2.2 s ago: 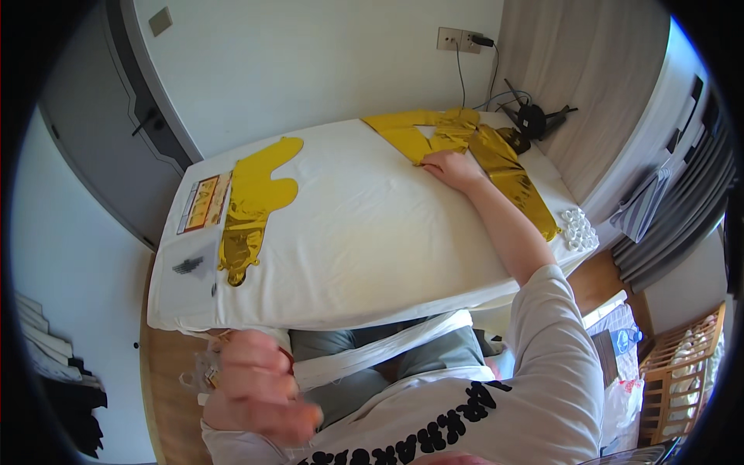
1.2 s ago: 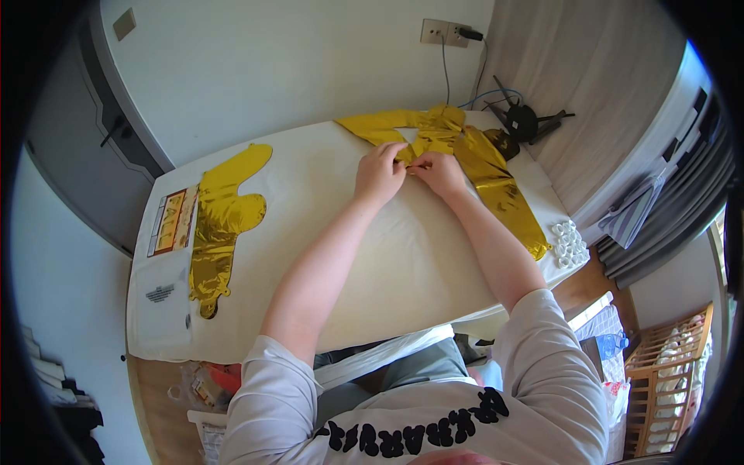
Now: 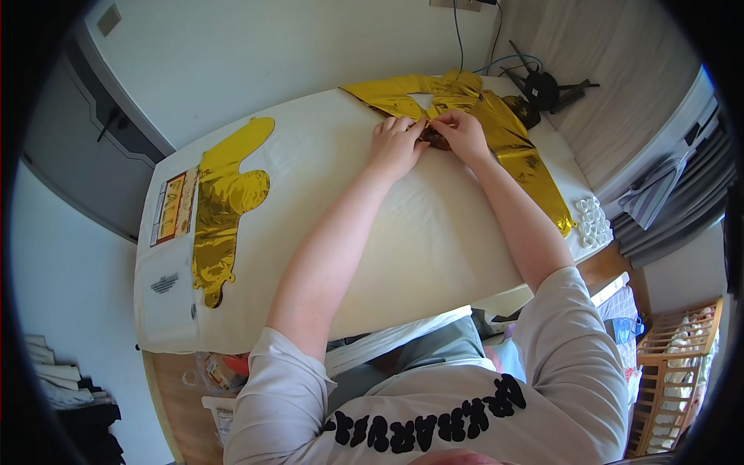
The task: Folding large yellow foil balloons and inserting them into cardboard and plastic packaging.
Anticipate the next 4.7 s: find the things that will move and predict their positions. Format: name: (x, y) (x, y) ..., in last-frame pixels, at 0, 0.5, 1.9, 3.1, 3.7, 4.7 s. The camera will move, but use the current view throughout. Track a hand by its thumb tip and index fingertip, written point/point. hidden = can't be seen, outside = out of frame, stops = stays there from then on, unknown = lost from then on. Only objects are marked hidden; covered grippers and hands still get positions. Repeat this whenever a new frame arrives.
gold foil letter A balloon: (425, 99) (426, 99) (421, 92) (428, 1) outside (340, 286)
left hand: (424, 145)/(424, 122) (423, 147)/(414, 128) (422, 143)/(412, 132) (425, 144)/(413, 132) (438, 115)/(395, 71) (296, 308)/(290, 278)
right hand: (434, 123)/(437, 121) (444, 137)/(444, 123) (456, 60)/(462, 58) outside outside (387, 121)/(392, 126)

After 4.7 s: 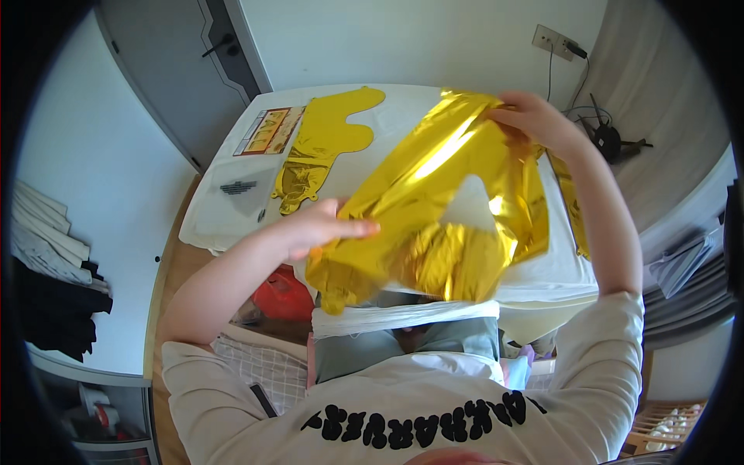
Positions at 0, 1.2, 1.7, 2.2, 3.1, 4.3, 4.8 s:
gold foil letter A balloon: (448, 192) (388, 184) stops
gold foil letter F balloon: (325, 134) (325, 134) (321, 138) (320, 137) (461, 87) (440, 189) (441, 192)
left hand: (377, 228)/(372, 211) (247, 187)/(239, 173) (287, 205)/(276, 189) (299, 205)/(285, 191) (299, 207)/(286, 199) stops
right hand: (491, 115)/(492, 121) (351, 195)/(346, 175) (295, 207)/(293, 203) (292, 182)/(300, 184) (448, 128)/(453, 135) (423, 226)/(422, 200) (414, 217)/(419, 184)

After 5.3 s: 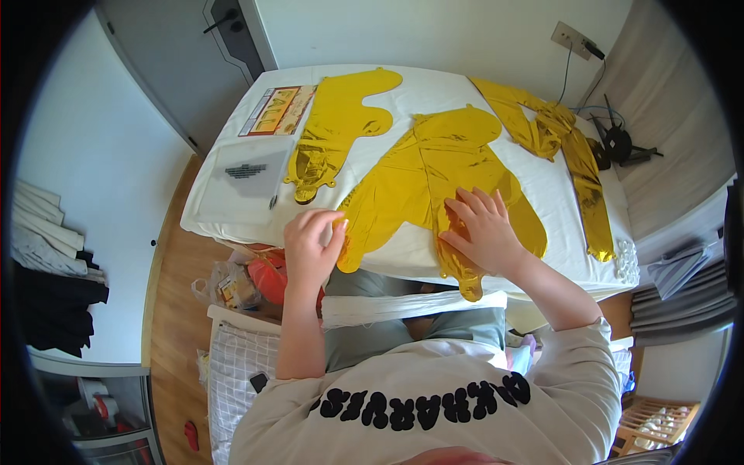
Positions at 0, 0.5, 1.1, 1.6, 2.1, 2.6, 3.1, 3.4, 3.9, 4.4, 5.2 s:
left hand: (341, 221)/(336, 214) (340, 228)/(338, 217) (406, 205)/(409, 192) (583, 236)/(589, 222) (579, 233)/(583, 225) (580, 225)/(582, 223) (583, 229)/(584, 225) (583, 233)/(588, 222) (584, 230)/(590, 224) (581, 227)/(583, 222) (584, 230)/(592, 217)
right hand: (446, 237)/(452, 204) (452, 234)/(457, 212) (605, 249)/(608, 240) (586, 249)/(588, 245) (593, 237)/(591, 239) (596, 250)/(603, 233) (601, 246)/(605, 238) (600, 239)/(601, 238) (601, 244)/(601, 235) (605, 232)/(604, 233) (597, 241)/(599, 238)

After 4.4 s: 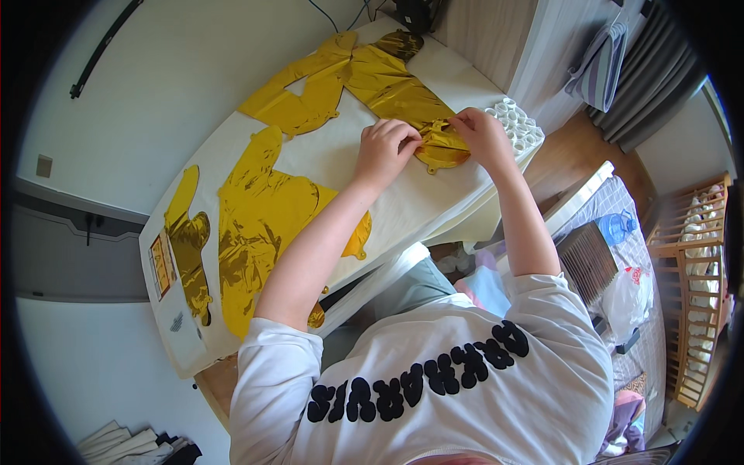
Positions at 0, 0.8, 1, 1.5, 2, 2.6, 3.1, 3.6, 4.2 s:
gold foil letter L balloon: (399, 95) (396, 93) (395, 95) (413, 14) outside (341, 208) (369, 204) (377, 226) (365, 233)
left hand: (417, 143)/(415, 138) (423, 143)/(417, 126) (423, 153)/(424, 138) (448, 149)/(446, 146) (438, 148)/(430, 138) (275, 147)/(341, 110) (305, 213)/(374, 182) (290, 257)/(263, 233) (277, 272)/(254, 234)
right hand: (452, 122)/(457, 121) (450, 138)/(455, 131) (442, 113)/(446, 109) outside unknown

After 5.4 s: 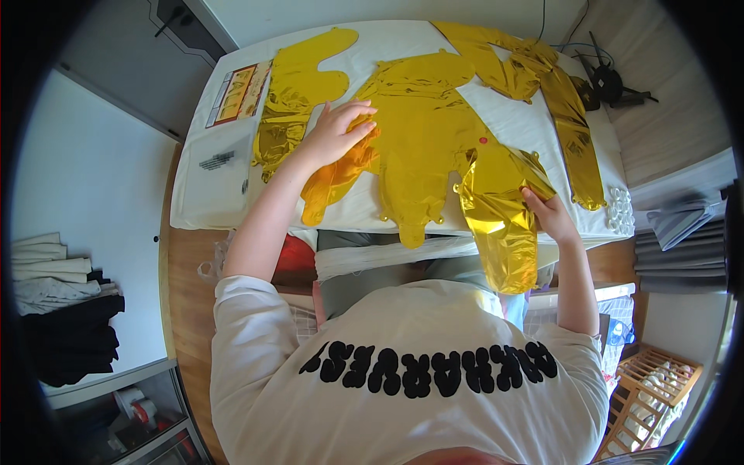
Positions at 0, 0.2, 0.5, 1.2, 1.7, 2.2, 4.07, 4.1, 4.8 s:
gold foil letter L balloon: (500, 203) (512, 200) (515, 205) (511, 203) (508, 196) (444, 123) (405, 129) (405, 129) (424, 125)
left hand: (372, 128)/(372, 112) (381, 129)/(380, 105) (388, 144)/(391, 112) (392, 148)/(393, 116) (389, 150)/(391, 116) (393, 148)/(396, 116) (369, 150)/(380, 118) (369, 150)/(381, 118) (385, 151)/(384, 119)
right hand: (524, 190)/(516, 180) (539, 185)/(532, 172) (538, 194)/(534, 184) (536, 206)/(531, 193) (531, 225)/(527, 203) (440, 76)/(449, 71) (404, 130)/(417, 104) (406, 122)/(419, 99) (466, 70)/(475, 52)

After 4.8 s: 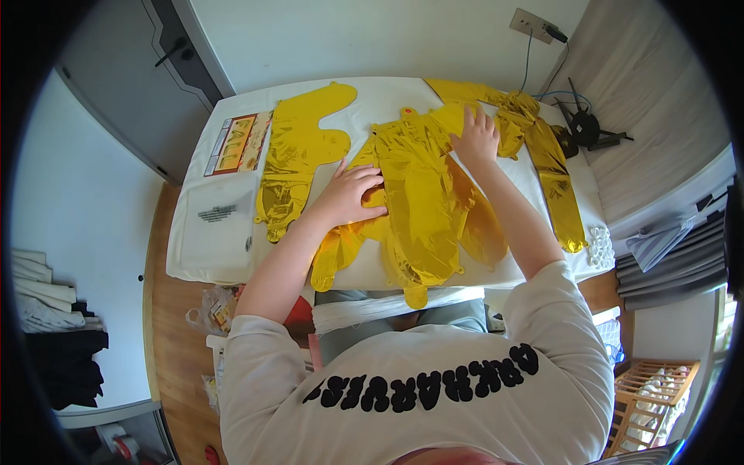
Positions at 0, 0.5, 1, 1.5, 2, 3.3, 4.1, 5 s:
left hand: (382, 211)/(381, 180) (381, 212)/(380, 180) (378, 190)/(373, 145) (392, 170)/(393, 145) (397, 182)/(394, 156) (391, 189)/(379, 156) (390, 188)/(382, 152) (388, 175)/(380, 148)
right hand: (456, 128)/(463, 110) (406, 216)/(406, 185) (406, 216)/(404, 184) (406, 213)/(405, 183) (418, 192)/(412, 177) (446, 195)/(441, 169) (445, 196)/(440, 173) (446, 197)/(440, 177)

